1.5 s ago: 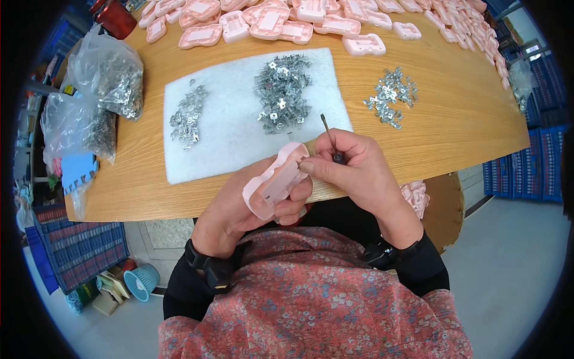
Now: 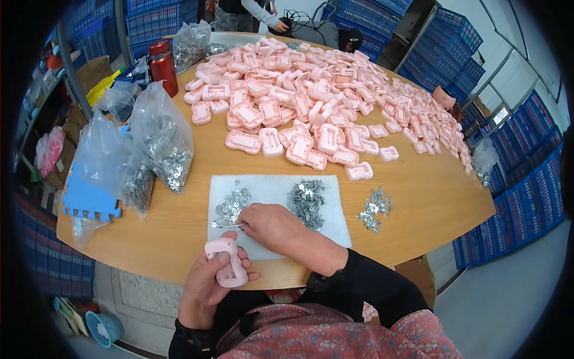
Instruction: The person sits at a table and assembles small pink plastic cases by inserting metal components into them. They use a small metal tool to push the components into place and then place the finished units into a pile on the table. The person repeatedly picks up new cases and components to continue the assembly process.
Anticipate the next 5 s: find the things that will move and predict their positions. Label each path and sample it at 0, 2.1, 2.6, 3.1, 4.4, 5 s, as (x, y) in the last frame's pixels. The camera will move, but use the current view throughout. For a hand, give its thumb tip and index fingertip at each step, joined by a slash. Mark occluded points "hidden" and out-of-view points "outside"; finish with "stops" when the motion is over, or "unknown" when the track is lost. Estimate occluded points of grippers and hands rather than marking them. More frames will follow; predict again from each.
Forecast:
pink plastic case: (227, 262) (242, 247) (240, 251) (252, 254) (261, 254) (254, 231)
small black-handled screwdriver: (237, 225) (273, 211) (273, 215) (267, 237) (274, 239) hidden
left hand: (224, 253)/(228, 235) (219, 219)/(254, 217) (215, 222)/(251, 219) (227, 224)/(264, 226) (242, 223)/(272, 225) (241, 206)/(264, 209)
right hand: (248, 227)/(247, 222) (268, 224)/(273, 223) (263, 230)/(264, 226) (263, 240)/(263, 233) (270, 242)/(271, 234) (273, 221)/(278, 216)

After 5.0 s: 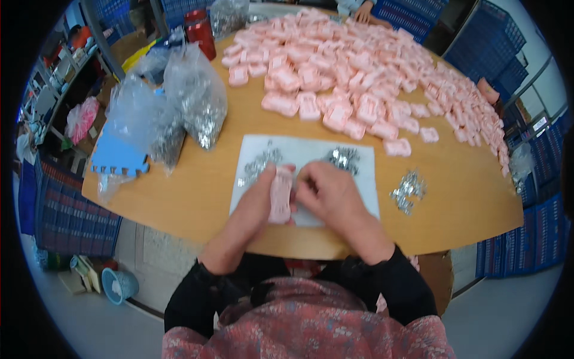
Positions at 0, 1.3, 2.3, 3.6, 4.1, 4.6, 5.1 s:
pink plastic case: (281, 195) (263, 201) (258, 206) (272, 216) (283, 219) (296, 224) (288, 227)
small black-handled screwdriver: hidden (304, 195) (305, 187) (283, 193) (306, 189) (320, 186) (327, 193)
left hand: (270, 166)/(295, 173) (257, 176)/(273, 170) (273, 198)/(271, 177) (256, 183)/(290, 190) (265, 187)/(300, 194) (283, 201)/(293, 188) (291, 212)/(301, 208)
right hand: (302, 186)/(307, 180) (313, 201)/(315, 198) (310, 194)/(313, 191) (291, 202)/(295, 194) (301, 197)/(304, 191) (303, 203)/(300, 199) (310, 205)/(308, 199)

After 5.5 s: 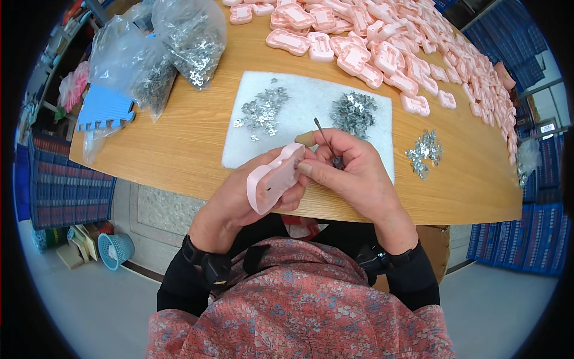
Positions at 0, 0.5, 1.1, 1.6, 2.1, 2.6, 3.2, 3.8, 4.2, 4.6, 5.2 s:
pink plastic case: (275, 179) (276, 171) (375, 197) (430, 228) (432, 238) (420, 247) hidden hidden hidden hidden hidden
small black-handled screwdriver: (328, 144) (347, 140) (427, 202) (457, 230) hidden hidden hidden (466, 199) (455, 187) (457, 188) hidden
left hand: (286, 154)/(313, 159) (283, 147)/(320, 139) (334, 174)/(346, 166) (291, 175)/(299, 165) (298, 170)/(301, 164) (268, 156)/(278, 149) (259, 160)/(265, 152) (283, 176)/(281, 176) (283, 179)/(282, 178) (280, 200)/(278, 205) (217, 283)/(223, 283)
right hand: (304, 165)/(307, 151) (321, 158)/(324, 148) (398, 191)/(396, 178) (444, 232)/(443, 231) (447, 242)/(442, 237) (442, 245)/(434, 244) (442, 259)/(437, 258) (463, 193)/(451, 194) (450, 181)/(439, 185) (452, 182)/(442, 185) (452, 176)/(440, 181)

